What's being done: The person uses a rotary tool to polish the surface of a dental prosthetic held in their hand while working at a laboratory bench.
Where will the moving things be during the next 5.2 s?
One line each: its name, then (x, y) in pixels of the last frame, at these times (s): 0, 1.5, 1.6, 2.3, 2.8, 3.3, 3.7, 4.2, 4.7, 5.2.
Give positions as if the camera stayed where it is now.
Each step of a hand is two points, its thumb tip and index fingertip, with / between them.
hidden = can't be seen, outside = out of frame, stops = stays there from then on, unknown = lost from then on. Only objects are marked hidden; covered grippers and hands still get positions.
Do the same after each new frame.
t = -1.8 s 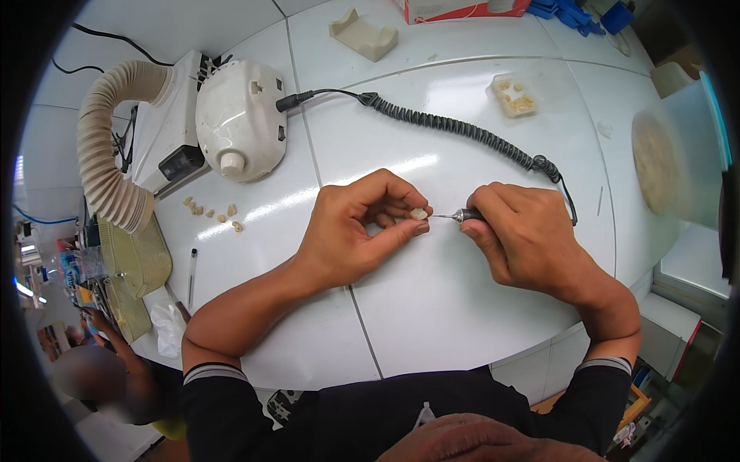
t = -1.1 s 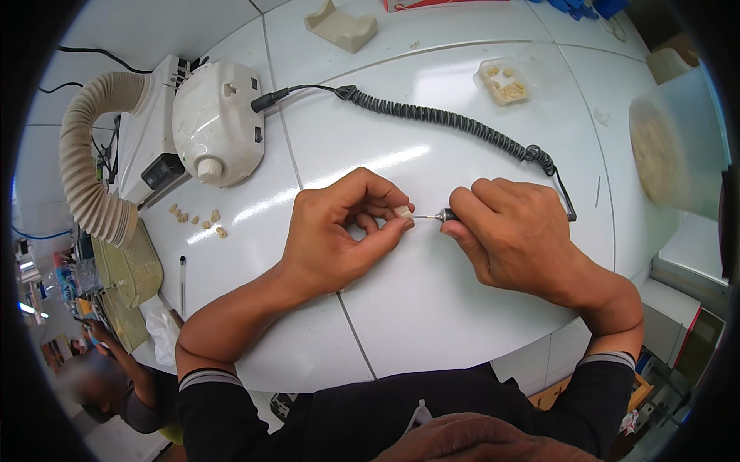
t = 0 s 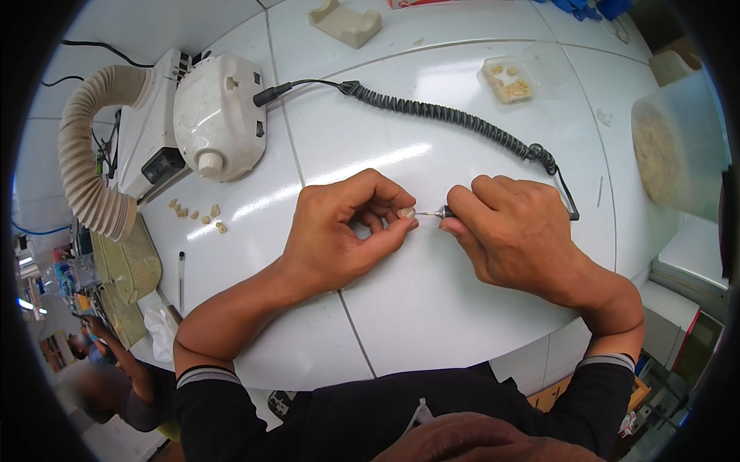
small ivory dental prosthetic tooth: (406, 214) (409, 217) (410, 216) (409, 216) (407, 213) hidden hidden hidden (393, 184) (409, 210)
black rotary handpiece with coiled cord: (447, 213) (442, 214) (440, 214) (452, 209) (453, 209) (472, 186) (471, 185) (474, 186) (474, 185) (460, 209)
left hand: (407, 226)/(404, 207) (407, 227)/(410, 210) (407, 226)/(410, 208) (404, 227)/(404, 209) (401, 223)/(404, 207) (367, 194)/(389, 174) (357, 193)/(393, 172) (382, 190)/(387, 174) (386, 198)/(390, 174) (406, 227)/(405, 202)
right hand: (445, 223)/(471, 214) (442, 224)/(471, 216) (443, 223)/(471, 217) (449, 220)/(477, 213) (449, 219)/(476, 211) (468, 199)/(490, 195) (470, 193)/(490, 191) (474, 194)/(494, 194) (474, 193)/(496, 195) (457, 221)/(478, 209)

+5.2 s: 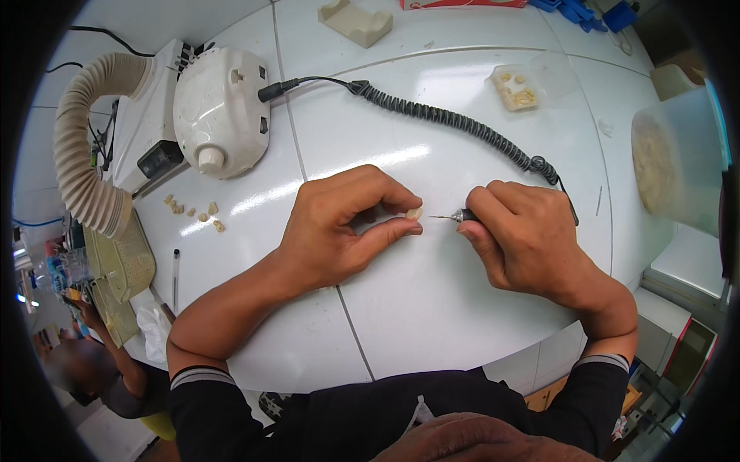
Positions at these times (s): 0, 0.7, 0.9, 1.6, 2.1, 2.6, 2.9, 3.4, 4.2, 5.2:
small ivory dental prosthetic tooth: (414, 214) (415, 219) (417, 222) (412, 221) (414, 222) (411, 222) (412, 222) (411, 221) (402, 223) hidden
black rotary handpiece with coiled cord: (465, 215) (469, 220) (465, 219) (453, 221) (450, 221) (464, 210) (465, 209) (466, 208) (455, 208) (641, 146)
left hand: (410, 231)/(410, 206) (406, 231)/(417, 206) (403, 233)/(410, 213) (399, 232)/(392, 222) (400, 233)/(400, 223) (400, 232)/(402, 216) (400, 233)/(402, 216) (401, 232)/(402, 217) (390, 233)/(392, 216) (77, 366)/(63, 334)
right hand: (461, 227)/(482, 216) (463, 233)/(486, 218) (464, 230)/(483, 219) (454, 233)/(472, 221) (453, 232)/(469, 220) (460, 224)/(478, 210) (459, 223)/(478, 208) (459, 223)/(480, 207) (453, 221)/(478, 204) (675, 107)/(644, 107)

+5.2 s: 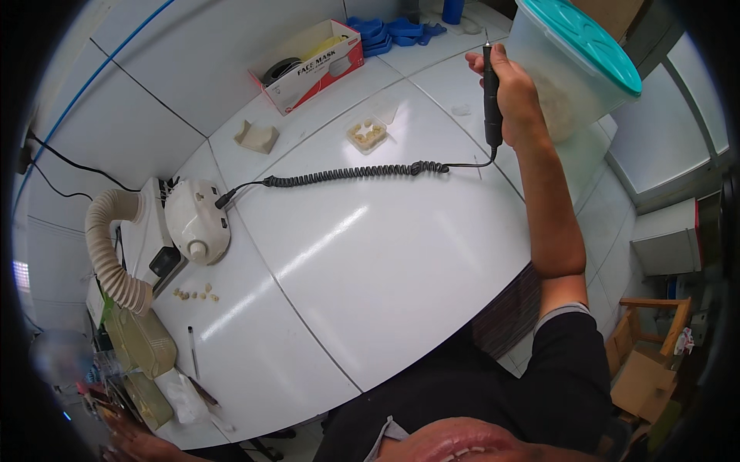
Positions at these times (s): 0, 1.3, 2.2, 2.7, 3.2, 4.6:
black rotary handpiece with coiled cord: (491, 98) (362, 242) (363, 237) (362, 240) stops
left hand: (114, 432)/(99, 411) (331, 266)/(321, 249) stops
right hand: (497, 43)/(475, 67) (372, 248)/(359, 235) (376, 242)/(363, 231) (375, 244)/(360, 233) stops

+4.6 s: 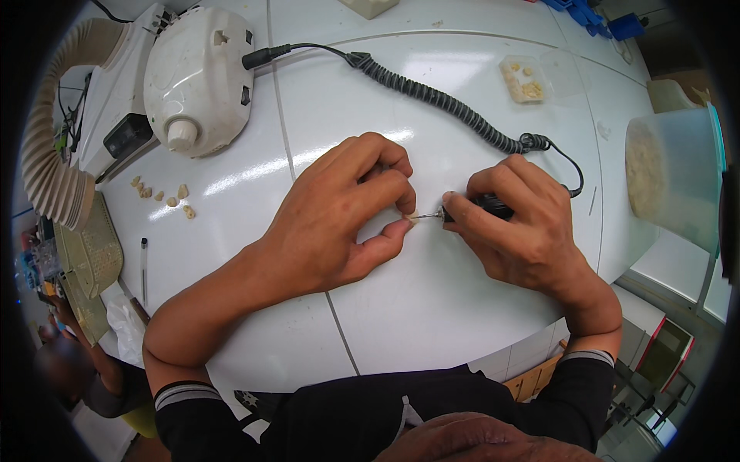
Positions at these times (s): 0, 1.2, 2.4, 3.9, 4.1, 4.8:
small ivory dental prosthetic tooth: (409, 218) (413, 218) (411, 217) (431, 160) (431, 160) (406, 156)
black rotary handpiece with coiled cord: (449, 214) (451, 213) (453, 212) (458, 214) (494, 186) (474, 144)
left hand: (390, 226)/(397, 210) (390, 226)/(398, 210) (390, 228)/(394, 209) (394, 225)/(401, 192) (399, 197)/(408, 159) (384, 150)/(385, 138)
right hand: (467, 220)/(459, 208) (467, 221)/(461, 208) (467, 218)/(465, 206) (471, 220)/(470, 207) (487, 197)/(500, 181) (465, 160)/(483, 139)

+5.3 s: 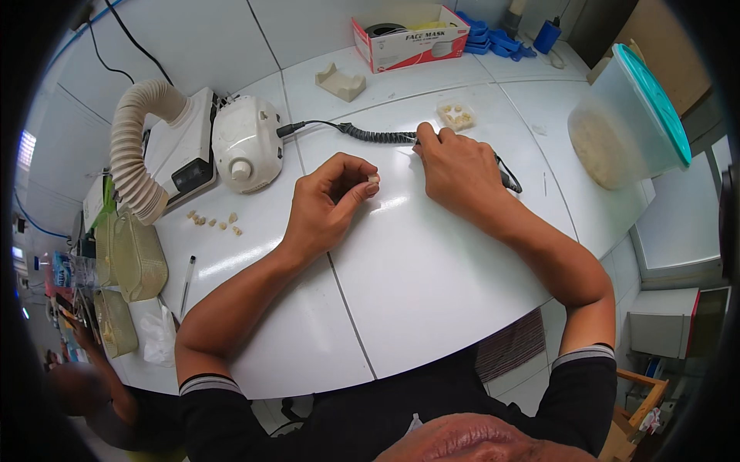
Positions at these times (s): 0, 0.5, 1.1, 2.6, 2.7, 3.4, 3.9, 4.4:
small ivory dental prosthetic tooth: (373, 180) (383, 193) (385, 198) stops
black rotary handpiece with coiled cord: (419, 143) (425, 193) (420, 204) (417, 208) stops
left hand: (374, 186)/(372, 175) (385, 208)/(380, 196) (388, 213)/(386, 200) stops
right hand: (425, 153)/(435, 145) (421, 203)/(438, 196) (419, 213)/(435, 203) stops

